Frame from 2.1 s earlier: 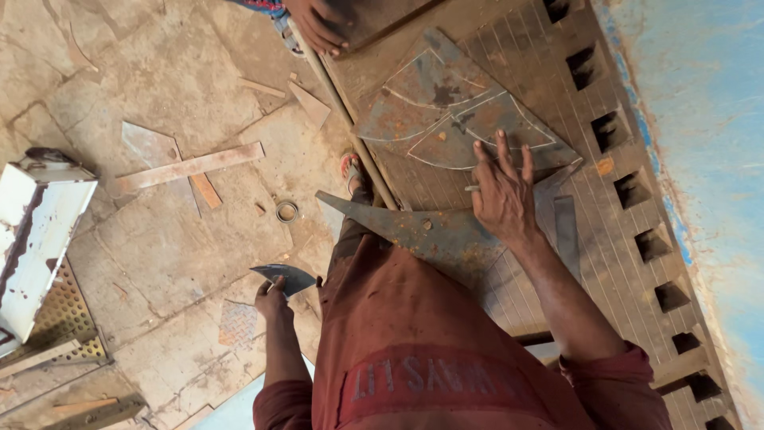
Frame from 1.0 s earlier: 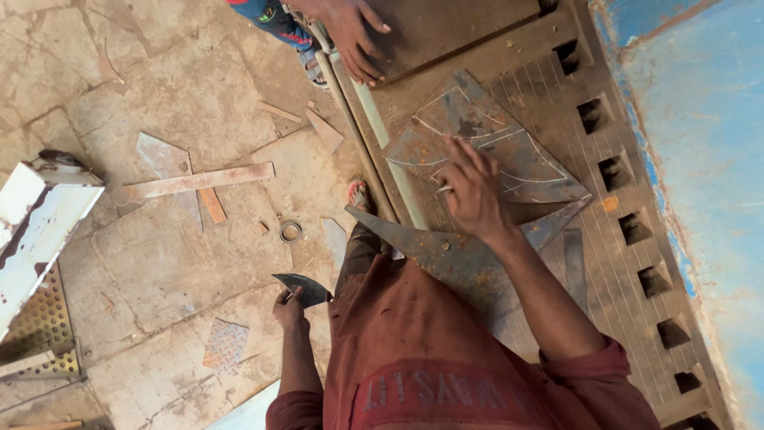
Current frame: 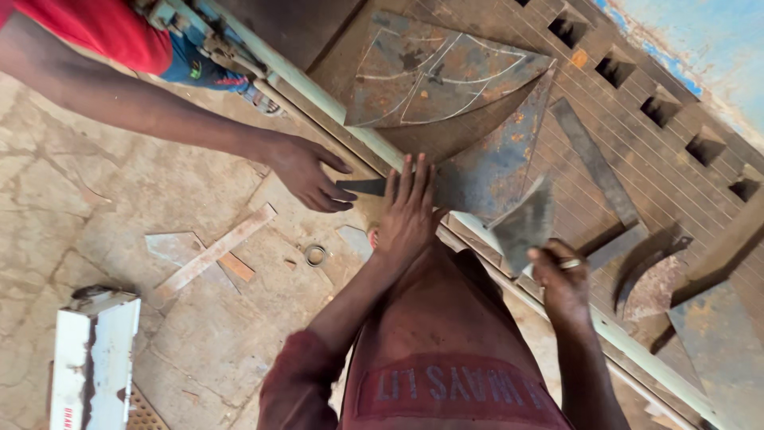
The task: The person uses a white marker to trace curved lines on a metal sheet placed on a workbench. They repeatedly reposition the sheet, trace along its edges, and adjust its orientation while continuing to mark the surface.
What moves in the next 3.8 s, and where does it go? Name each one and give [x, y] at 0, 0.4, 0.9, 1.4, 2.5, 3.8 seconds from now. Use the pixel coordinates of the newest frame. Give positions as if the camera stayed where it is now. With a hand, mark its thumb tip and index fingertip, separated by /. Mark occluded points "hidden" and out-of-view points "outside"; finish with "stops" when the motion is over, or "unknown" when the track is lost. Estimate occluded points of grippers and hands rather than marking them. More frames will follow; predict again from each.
fan-shaped metal sheet with white traced lines: [436, 74] [436, 74] [436, 74] [436, 74] [436, 74] outside
rusty metal sheet with concave edge: [489, 173] [500, 142] [459, 142] [457, 130] [444, 142] [462, 142]
small dark curved metal template: [525, 227] [573, 240] [414, 186] [414, 183] [504, 206] [536, 164]
white chalk marker: [571, 263] [599, 284] [433, 195] [432, 197] [510, 240] hidden
left hand: [445, 208]/[431, 169] [459, 189]/[476, 158] [356, 160]/[355, 132] [348, 153]/[352, 124] [355, 160]/[357, 119] [368, 162]/[357, 139]
right hand: [529, 254]/[535, 263] [568, 269]/[576, 271] [432, 190]/[435, 191] [429, 190]/[435, 190] [496, 224]/[492, 221] [465, 216]/[454, 217]

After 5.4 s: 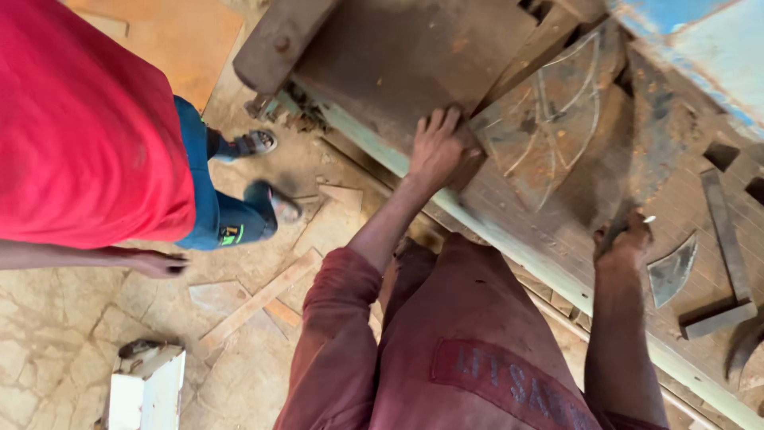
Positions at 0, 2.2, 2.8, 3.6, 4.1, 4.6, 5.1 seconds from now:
fan-shaped metal sheet with white traced lines: [547, 119] [532, 72] [563, 61] stops
rusty metal sheet with concave edge: [657, 125] [615, 131] [642, 125] [632, 125] stops
white chalk marker: [648, 220] [568, 200] [574, 211] hidden hidden hidden hidden
left hand: [477, 153]/[470, 127] [471, 41]/[472, 21] [470, 59]/[503, 10] [493, 53]/[508, 13] [491, 47]/[509, 15] [502, 44]/[517, 14] [498, 39]/[514, 9]
right hand: [638, 206]/[629, 211] [569, 195]/[555, 200] [570, 198]/[559, 210] [586, 198]/[610, 212] [590, 208]/[599, 194] [585, 197]/[596, 179] [588, 193]/[600, 172]

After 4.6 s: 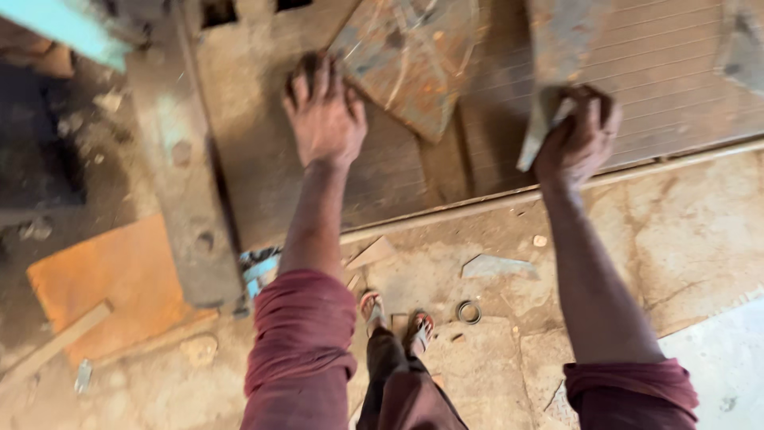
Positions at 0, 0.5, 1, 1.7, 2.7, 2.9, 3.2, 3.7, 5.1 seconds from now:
fan-shaped metal sheet with white traced lines: [412, 50] [412, 50] [412, 50] [412, 50] [412, 50] [412, 50] [412, 50] [412, 50] [457, 78]
rusty metal sheet with concave edge: [567, 30] [567, 30] [567, 30] [567, 30] [567, 30] [567, 30] [567, 30] outside [608, 20]
white chalk marker: hidden hidden hidden hidden [564, 104] [562, 120] [551, 131] [539, 169] hidden
left hand: [348, 90]/[329, 55] [341, 89]/[322, 53] [340, 93]/[322, 62] [340, 89]/[324, 60] [349, 96]/[330, 64] [352, 98]/[334, 65] [355, 105]/[339, 69] [366, 101]/[347, 66] [529, 162]/[523, 154]
right hand: [576, 112]/[567, 89] [575, 107]/[563, 82] [576, 110]/[559, 94] [568, 126]/[544, 105] [566, 108]/[565, 89] [556, 94]/[562, 95] [547, 111]/[550, 117] [519, 176]/[531, 158] [571, 139]/[562, 149]

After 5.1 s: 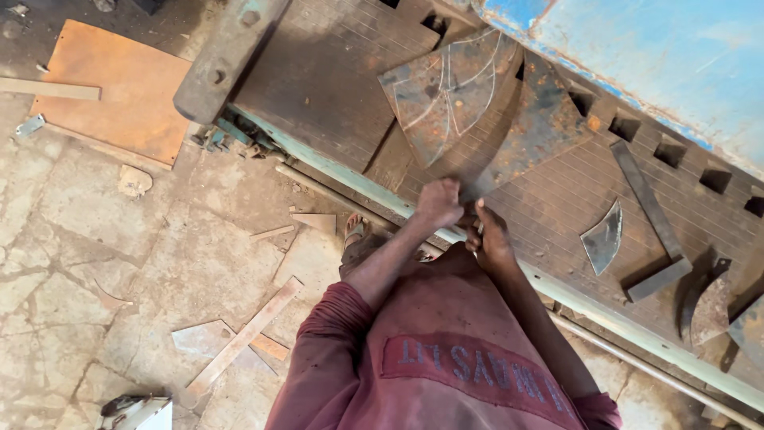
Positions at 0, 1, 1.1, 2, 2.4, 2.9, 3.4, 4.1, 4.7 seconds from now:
fan-shaped metal sheet with white traced lines: [448, 93] [438, 103] [433, 92] [414, 111] [404, 88] [403, 10] [574, 192] outside outside
rusty metal sheet with concave edge: [540, 125] [531, 182] [536, 190] [504, 211] [535, 214] [538, 230] [498, 267] [571, 238] [552, 251]
left hand: [450, 205]/[452, 199] [390, 211]/[395, 211] [373, 190]/[377, 192] [363, 224]/[369, 218] [333, 181]/[344, 173] [306, 97]/[317, 89] [390, 180]/[407, 173] [597, 349]/[605, 353] [608, 383]/[609, 381]
right hand: [481, 202]/[473, 208] [433, 259]/[430, 254] [452, 272]/[447, 265] [415, 286]/[412, 285] [481, 310]/[473, 311] [460, 299]/[455, 302] [428, 291]/[429, 290] [500, 330]/[493, 331] [490, 333]/[481, 329]

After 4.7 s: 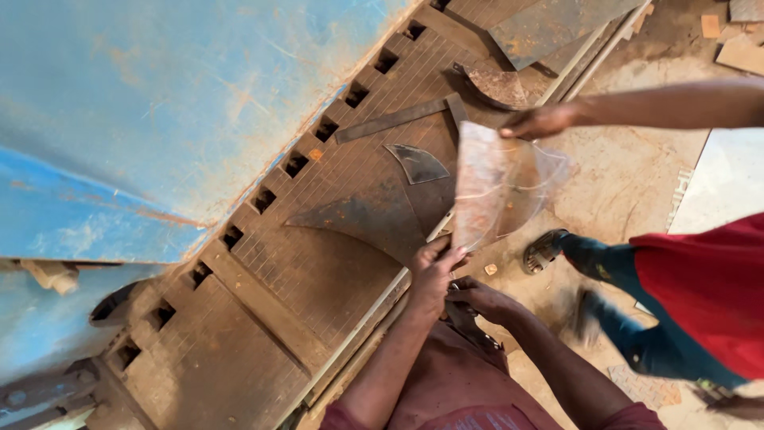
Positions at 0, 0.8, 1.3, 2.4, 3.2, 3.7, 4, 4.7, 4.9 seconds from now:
fan-shaped metal sheet with white traced lines: [501, 185] hidden hidden hidden hidden hidden hidden outside outside
rusty metal sheet with concave edge: [376, 221] [333, 249] [318, 299] [288, 288] stops
small dark curved metal template: [417, 162] [417, 162] [404, 131] [389, 177] [334, 324] [327, 317] [325, 309] [312, 279] [309, 270]
left hand: [465, 249]/[467, 239] [334, 373]/[336, 363] outside/[245, 428] [351, 364]/[340, 359] [294, 419]/[271, 412] [292, 411]/[281, 411] [303, 400]/[292, 400] [304, 337]/[280, 334] [317, 340]/[299, 336]
right hand: [448, 295]/[448, 295] [343, 370]/[349, 374] [400, 170]/[406, 151] [360, 200]/[346, 192] [335, 366]/[307, 353] [324, 361]/[297, 345] [329, 331]/[307, 318] [301, 363]/[290, 349] [296, 352]/[287, 339]

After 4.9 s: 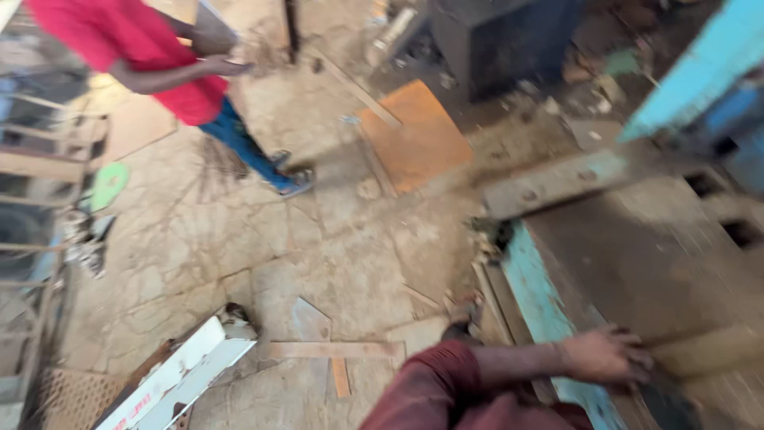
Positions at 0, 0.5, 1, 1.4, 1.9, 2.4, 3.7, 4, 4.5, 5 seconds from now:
small dark curved metal template: [668, 404] [622, 394] [665, 371] [652, 371] [654, 368] [659, 370] [650, 374] [654, 373] [656, 368] [655, 362]
white chalk marker: hidden outside outside outside outside outside outside outside [690, 389] [680, 366]
left hand: [619, 386]/[640, 376] [591, 354]/[589, 340] [620, 331]/[635, 329] [605, 329]/[636, 322] [619, 327]/[634, 322] [623, 328]/[631, 325] [618, 322]/[623, 319] [617, 320]/[627, 318] [622, 387]/[654, 377] [620, 379]/[650, 375]
right hand: [633, 368]/[652, 370] [656, 429]/[664, 419] [688, 423]/[690, 420] [645, 413]/[683, 414] [659, 414]/[685, 417] [665, 413]/[688, 418] [654, 419]/[677, 425] [661, 426]/outside [695, 400]/[700, 392] [685, 373]/[689, 371]

